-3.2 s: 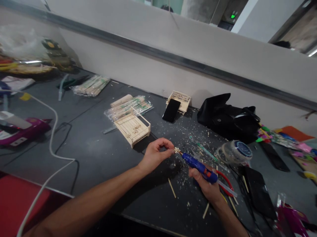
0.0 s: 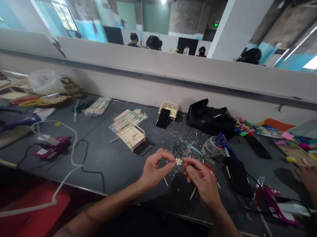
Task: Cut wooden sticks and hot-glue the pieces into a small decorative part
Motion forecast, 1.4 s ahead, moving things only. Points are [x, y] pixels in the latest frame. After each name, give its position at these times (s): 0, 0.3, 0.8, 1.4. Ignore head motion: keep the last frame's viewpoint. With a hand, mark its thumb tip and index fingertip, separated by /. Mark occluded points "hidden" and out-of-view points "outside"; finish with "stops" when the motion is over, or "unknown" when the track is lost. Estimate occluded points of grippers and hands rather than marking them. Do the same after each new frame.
right hand: [186, 166]/[181, 160] [182, 165]/[180, 165] [185, 161]/[183, 163] [183, 166]/[181, 168]

